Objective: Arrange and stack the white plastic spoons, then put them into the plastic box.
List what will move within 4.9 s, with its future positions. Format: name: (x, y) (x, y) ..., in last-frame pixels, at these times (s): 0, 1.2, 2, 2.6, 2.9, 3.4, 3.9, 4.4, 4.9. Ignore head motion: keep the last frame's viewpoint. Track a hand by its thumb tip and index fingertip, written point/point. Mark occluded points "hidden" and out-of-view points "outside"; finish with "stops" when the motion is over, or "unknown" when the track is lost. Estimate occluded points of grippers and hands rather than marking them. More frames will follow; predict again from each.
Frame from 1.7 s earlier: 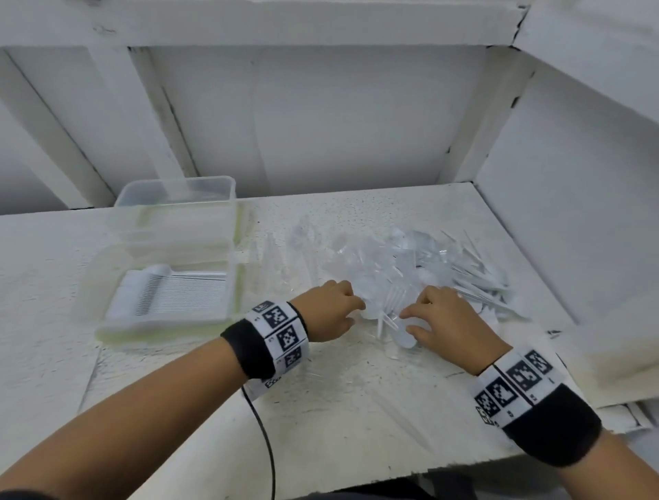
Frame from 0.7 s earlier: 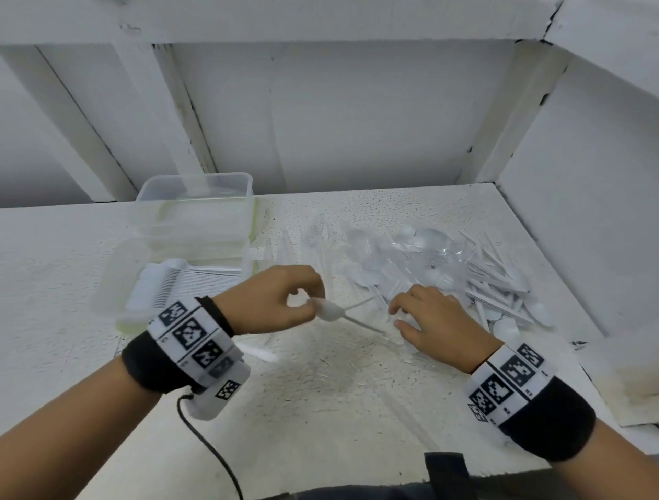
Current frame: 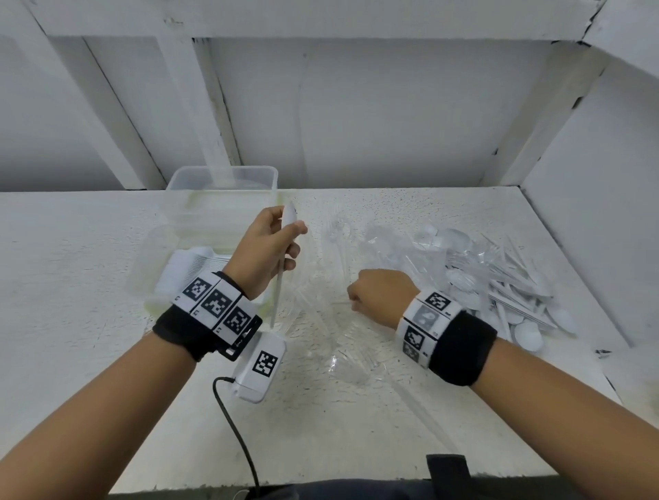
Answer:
white plastic spoons: (284, 253) (376, 279) (344, 241) (336, 249) (333, 253) (332, 250) (440, 341) (408, 285) (312, 233)
white plastic spoons: hidden (447, 249) (402, 337) (385, 335) (405, 336) (415, 222) (463, 179) (444, 212) (452, 243)
left hand: (302, 222)/(298, 212) (369, 279)/(365, 283) (345, 256)/(352, 253) (338, 266)/(345, 264) (335, 269)/(342, 268) (346, 263)/(339, 268) (438, 345)/(438, 341) (407, 284)/(416, 284) (308, 194)/(317, 213)
right hand: (352, 298)/(356, 298) (456, 268)/(456, 247) (426, 339)/(416, 314) (422, 336)/(420, 338) (430, 325)/(426, 322) (408, 250)/(409, 264) (451, 208)/(452, 220) (450, 244)/(448, 241) (469, 260)/(460, 277)

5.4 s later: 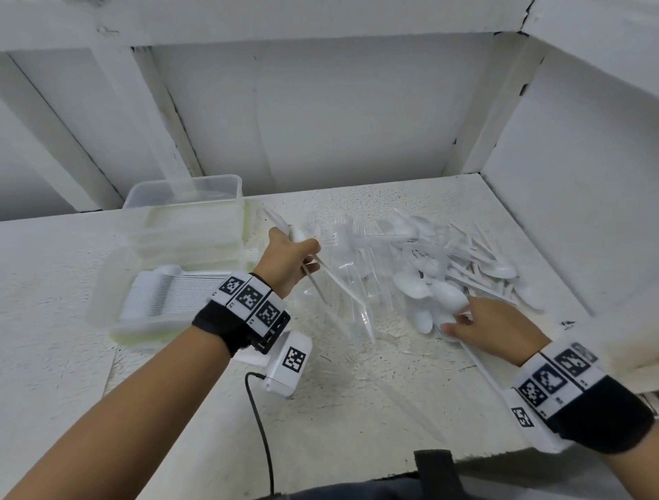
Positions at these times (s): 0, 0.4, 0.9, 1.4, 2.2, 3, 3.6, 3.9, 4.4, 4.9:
white plastic spoons: (304, 250) (326, 244) (435, 326) (428, 330) (248, 238) (255, 250) (248, 278) (259, 275) (291, 279) (274, 277)
white plastic spoons: (438, 293) (433, 287) (455, 223) (434, 224) (310, 231) (300, 228) (310, 222) (304, 223) (274, 205) (275, 205)
left hand: (319, 243)/(300, 231) (335, 232)/(337, 222) (424, 319)/(421, 314) (418, 325)/(415, 318) (290, 235)/(283, 230) (218, 203)/(280, 226) (235, 209)/(265, 225) (260, 224)/(267, 243) (266, 212)/(306, 226) (240, 211)/(267, 225)
right hand: (441, 324)/(457, 320) (443, 314)/(456, 320) (465, 242)/(475, 260) (444, 239)/(459, 256) (304, 238)/(310, 262) (296, 228)/(298, 240) (314, 215)/(313, 226) (306, 217)/(306, 234) (293, 229)/(291, 223) (286, 234)/(285, 218)

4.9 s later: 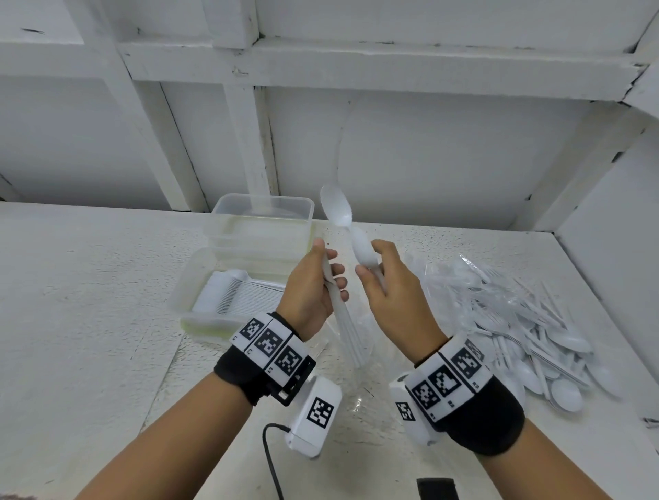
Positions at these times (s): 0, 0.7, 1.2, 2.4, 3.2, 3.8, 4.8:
white plastic spoons: (338, 301) (332, 287) (319, 273) (275, 248) (257, 264) (238, 272) hidden
white plastic spoons: (353, 235) (363, 252) hidden hidden hidden hidden hidden
left hand: (320, 235)/(340, 252) (309, 231)/(322, 245) (304, 230)/(321, 249) (235, 269)/(238, 274) (231, 269)/(243, 274) (226, 264)/(233, 266) (195, 255)/(196, 260)
right hand: (360, 263)/(359, 249) (369, 268)/(358, 246) (313, 283)/(314, 251) (281, 252)/(274, 238) (278, 257)/(272, 254) (258, 265)/(249, 262) (268, 271)/(272, 278)

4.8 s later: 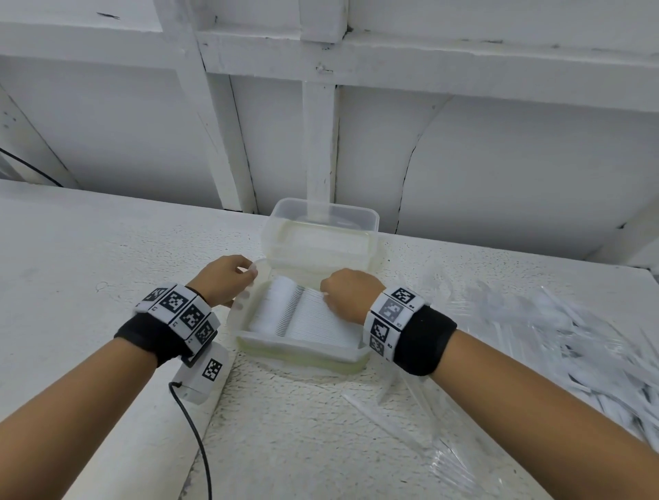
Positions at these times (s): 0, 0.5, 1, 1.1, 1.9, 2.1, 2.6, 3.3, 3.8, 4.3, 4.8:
white plastic spoons: hidden hidden hidden hidden hidden hidden hidden (581, 370) (476, 317) (447, 313) (594, 438)
white plastic spoons: hidden hidden hidden hidden hidden hidden outside outside (530, 390) (497, 375) outside
left hand: (256, 265)/(254, 269) (317, 271)/(325, 266) (528, 458)/(538, 430) outside/(543, 476) (490, 444)/(490, 419) (512, 437)/(501, 419) (611, 476)/(602, 448) (555, 368)/(560, 366) (453, 276)/(463, 290) (476, 295)/(482, 289) (578, 420)/(565, 414)
right hand: (331, 289)/(333, 296) (449, 331)/(436, 319) (587, 443)/(572, 423) (602, 453)/(587, 430) (604, 469)/(583, 444) (601, 459)/(600, 456) outside outside (576, 393)/(557, 380) (523, 385)/(518, 387) outside

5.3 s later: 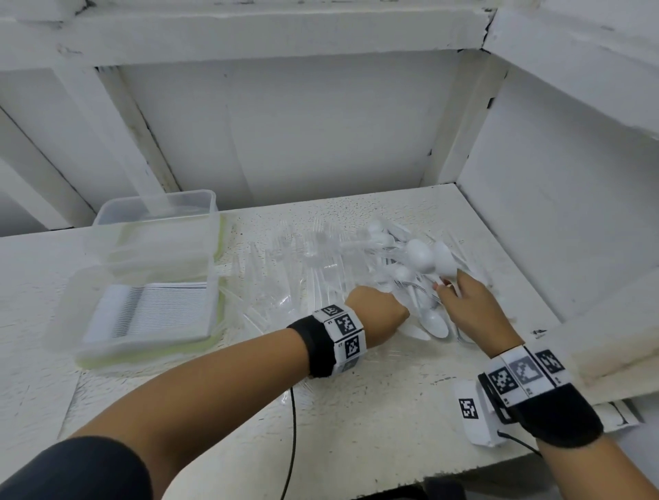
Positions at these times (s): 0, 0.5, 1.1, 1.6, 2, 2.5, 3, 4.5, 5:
white plastic spoons: (412, 330) (302, 246) (284, 248) (389, 241) (444, 298) (440, 319) (431, 325) (230, 238) (243, 241)
white plastic spoons: (435, 263) (419, 285) (418, 325) (476, 246) (507, 229) (498, 233) (484, 237) (315, 258) (326, 193)
left hand: (391, 313)/(388, 312) (306, 226)/(313, 238) (304, 231)/(297, 238) (394, 257)/(385, 257) (432, 293)/(432, 293) (427, 308)/(431, 309) (418, 311)/(420, 311) (259, 229)/(250, 240) (223, 213)/(265, 244)
right hand: (437, 281)/(433, 282) (428, 300)/(429, 307) (434, 340)/(443, 344) (466, 253)/(462, 265) (501, 245)/(492, 251) (491, 245)/(482, 254) (476, 248)/(467, 258) (309, 277)/(302, 240) (306, 204)/(316, 226)

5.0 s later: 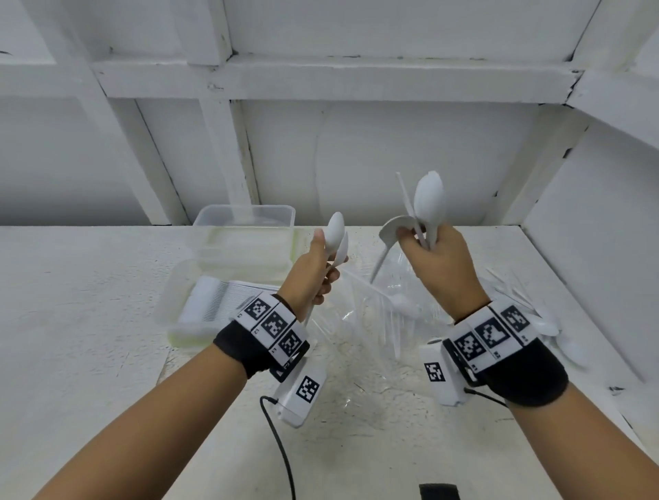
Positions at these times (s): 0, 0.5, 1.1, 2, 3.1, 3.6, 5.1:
white plastic spoons: (334, 253) (341, 270) (340, 280) (331, 280) (342, 299) (329, 302) (303, 290)
white plastic spoons: (420, 219) (378, 229) (374, 237) (426, 233) (342, 246) (381, 239) (377, 256)
left hand: (322, 225)/(350, 257) (341, 259)/(346, 259) (340, 253)/(358, 256) (352, 261)/(345, 257) (336, 238)/(352, 256) (331, 238)/(338, 256) (325, 238)/(324, 246)
right hand: (400, 226)/(406, 247) (357, 235)/(359, 247) (353, 243)/(351, 253) (400, 222)/(387, 234) (335, 251)/(337, 264) (368, 229)/(366, 258) (363, 264)/(364, 266)

